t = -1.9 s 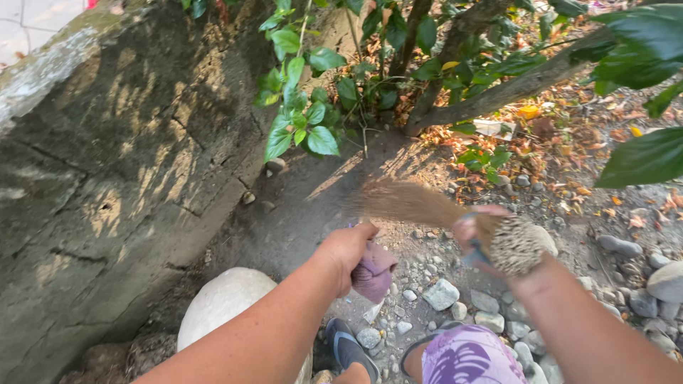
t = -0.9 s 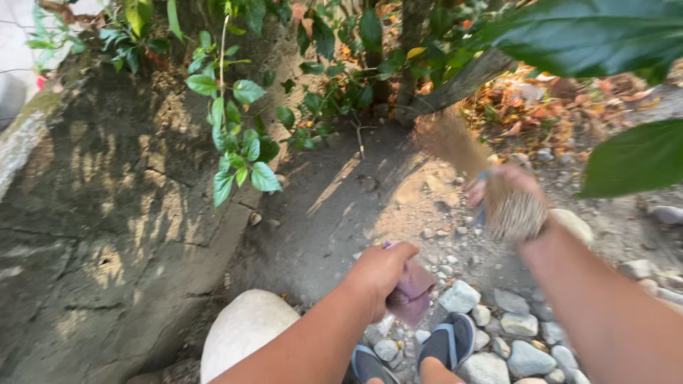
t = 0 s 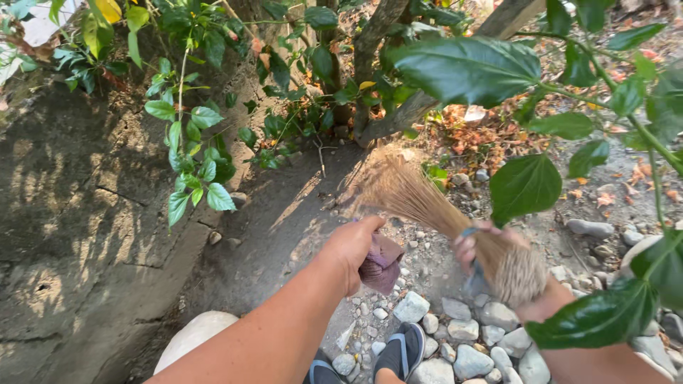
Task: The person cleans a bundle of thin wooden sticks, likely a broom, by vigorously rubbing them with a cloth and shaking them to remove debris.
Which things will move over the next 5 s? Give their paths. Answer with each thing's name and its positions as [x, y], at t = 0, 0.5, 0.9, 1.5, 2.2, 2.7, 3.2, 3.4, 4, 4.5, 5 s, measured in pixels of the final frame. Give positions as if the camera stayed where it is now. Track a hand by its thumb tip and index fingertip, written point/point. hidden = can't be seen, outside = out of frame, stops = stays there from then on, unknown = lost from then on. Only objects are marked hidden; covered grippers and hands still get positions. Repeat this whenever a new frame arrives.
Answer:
bundled stick broom: [457, 226] [456, 257] [463, 297] [563, 311] outside outside outside outside outside outside outside
purple cloth: [381, 262] [415, 293] [416, 339] outside outside outside outside outside outside outside outside
left hand: [381, 218]/[388, 234] [433, 247]/[436, 271] [448, 291]/[440, 315] [593, 329]/[592, 346] outside outside outside outside outside outside outside
right hand: [476, 224]/[462, 230] [459, 272]/[443, 285] [472, 293]/[448, 296] [581, 312]/[570, 318] outside outside outside outside outside outside outside

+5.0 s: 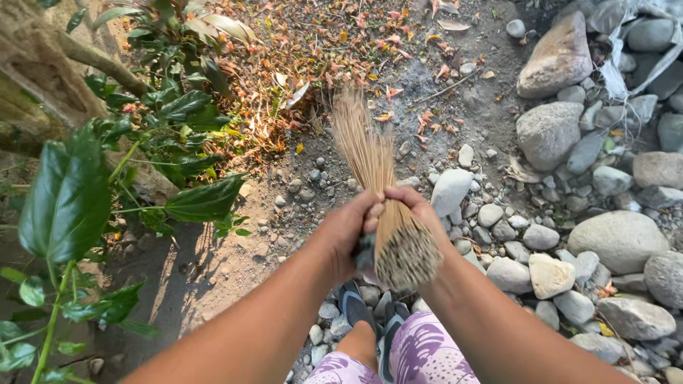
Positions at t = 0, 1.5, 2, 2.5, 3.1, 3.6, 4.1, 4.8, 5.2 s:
bundled stick broom: [384, 197] [337, 172] [336, 154] [395, 90] [438, 29] [480, 0] outside outside outside
purple cloth: [365, 256] [313, 216] [321, 201] [377, 141] [418, 59] [460, 26] [466, 6] outside outside
left hand: [378, 197]/[376, 216] [317, 148]/[332, 167] [327, 140]/[339, 166] [388, 76]/[399, 112] [432, 0]/[443, 27] outside outside outside outside
right hand: [387, 187]/[380, 198] [344, 147]/[330, 146] [350, 141]/[338, 143] [411, 90]/[393, 80] [455, 25]/[441, 18] outside outside outside outside

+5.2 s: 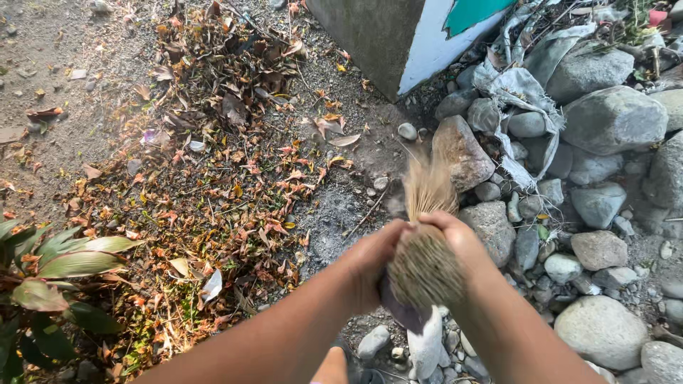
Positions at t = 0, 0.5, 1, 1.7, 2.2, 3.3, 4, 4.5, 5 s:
bundled stick broom: [427, 235] [432, 192] [408, 244] [299, 237] [305, 184] [360, 40] [303, 75] [295, 275] [306, 222]
purple cloth: [403, 307] [398, 259] [391, 303] [305, 299] hidden [333, 88] [340, 201] [347, 319] [349, 315]
left hand: [408, 233]/[428, 254] [400, 197]/[403, 213] [407, 219]/[429, 256] [303, 205]/[315, 227] [297, 164]/[305, 179] [312, 49]/[322, 62] [267, 61]/[290, 58] [274, 310]/[295, 290] [306, 325]/[324, 306]
right hand: [422, 212]/[409, 223] [430, 189]/[415, 212] [416, 248]/[401, 260] [302, 211]/[290, 222] [298, 175]/[286, 189] [353, 28]/[343, 51] [283, 43]/[277, 47] [265, 276]/[281, 283] [317, 250]/[324, 258]

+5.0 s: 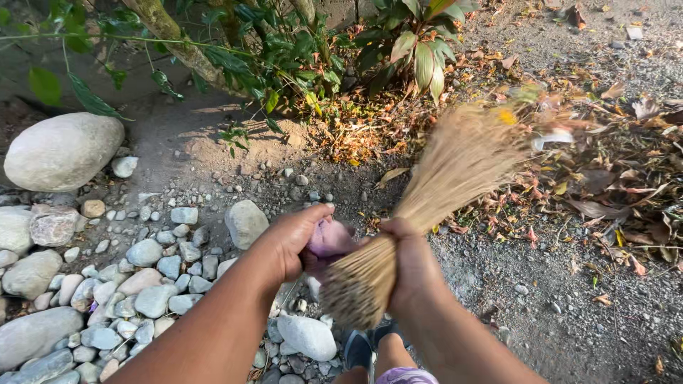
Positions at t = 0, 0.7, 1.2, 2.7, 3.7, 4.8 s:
bundled stick broom: [416, 219] [437, 229] [428, 269] [519, 298] [370, 211] [277, 100]
purple cloth: [329, 245] [336, 273] [332, 309] [413, 323] [283, 274] [270, 136]
left hand: [329, 207]/[340, 225] [337, 226]/[345, 244] [335, 262]/[341, 274] [428, 271]/[426, 285] [272, 229]/[277, 243] [247, 83]/[265, 88]
right hand: [388, 225]/[380, 231] [415, 230]/[405, 236] [426, 253]/[415, 258] [514, 293]/[496, 296] [377, 190]/[368, 196] [287, 79]/[272, 83]

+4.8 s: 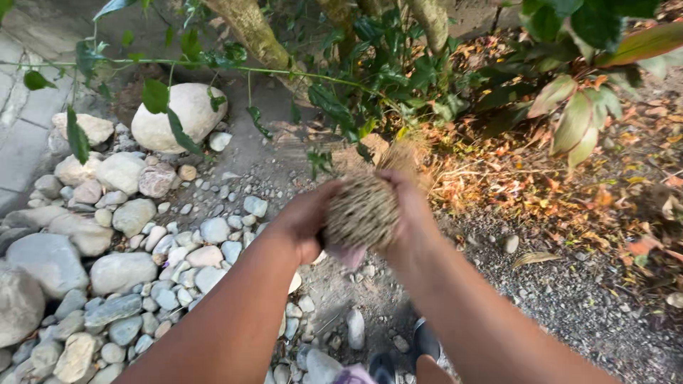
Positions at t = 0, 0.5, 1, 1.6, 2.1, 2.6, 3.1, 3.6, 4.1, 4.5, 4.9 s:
bundled stick broom: [368, 203] [431, 194] [435, 211] [514, 246] [500, 238] [499, 244] [538, 267] [443, 280] [391, 328] [321, 277] [365, 214]
purple cloth: [347, 254] [337, 253] [328, 251] [361, 258] [364, 258] [378, 260] [386, 283] [352, 286] outside [312, 338] [340, 253]
left hand: [337, 178]/[358, 188] [350, 168]/[373, 198] [343, 197]/[355, 225] [383, 211]/[386, 232] [393, 211]/[391, 240] [404, 214]/[404, 233] [414, 233]/[414, 254] [377, 257]/[394, 290] [342, 322]/[359, 340] [314, 263]/[333, 278] [338, 210]/[354, 220]
right hand: [388, 175]/[368, 175] [408, 177]/[389, 180] [404, 202]/[389, 204] [475, 233]/[460, 233] [495, 226]/[480, 222] [540, 251]/[519, 241] [551, 268]/[533, 259] [429, 282]/[420, 283] [361, 310]/[334, 312] [323, 257]/[310, 266] [364, 203]/[342, 205]

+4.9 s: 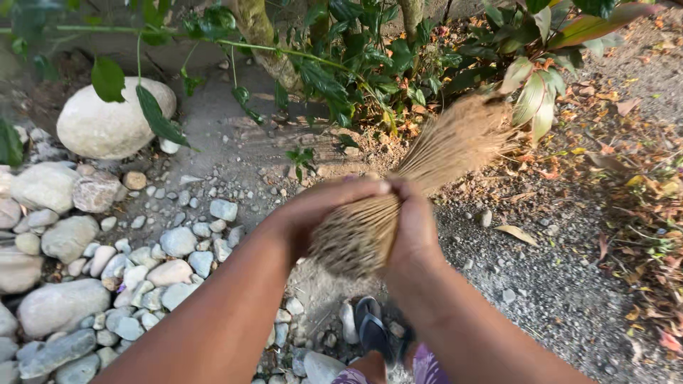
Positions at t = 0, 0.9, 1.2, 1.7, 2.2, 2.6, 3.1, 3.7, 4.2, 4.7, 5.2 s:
bundled stick broom: [400, 190] [467, 105] [472, 95] [486, 70] [449, 72] [454, 66] [543, 111] [530, 120] [529, 117] [469, 108] [520, 129]
purple cloth: [362, 239] [396, 58] [374, 52] [427, 108] [408, 91] [402, 106] [378, 144] [395, 161] [415, 141] [401, 144] [400, 159]
left hand: [378, 187]/[390, 198] [404, 66]/[392, 49] [378, 61]/[360, 36] [455, 59]/[433, 95] [410, 43]/[416, 65] [399, 58]/[406, 84] [378, 95]/[390, 121] [403, 115]/[410, 136] [422, 95]/[426, 119] [403, 102]/[409, 126] [406, 112]/[411, 136]
right hand: [394, 180]/[368, 185] [478, 82]/[467, 77] [474, 69]/[463, 73] [488, 47]/[477, 47] [462, 52]/[450, 51] [487, 47]/[462, 34] [528, 103]/[512, 100] [533, 109]/[516, 110] [541, 109]/[527, 112] [473, 102]/[464, 106] [528, 118]/[520, 122]

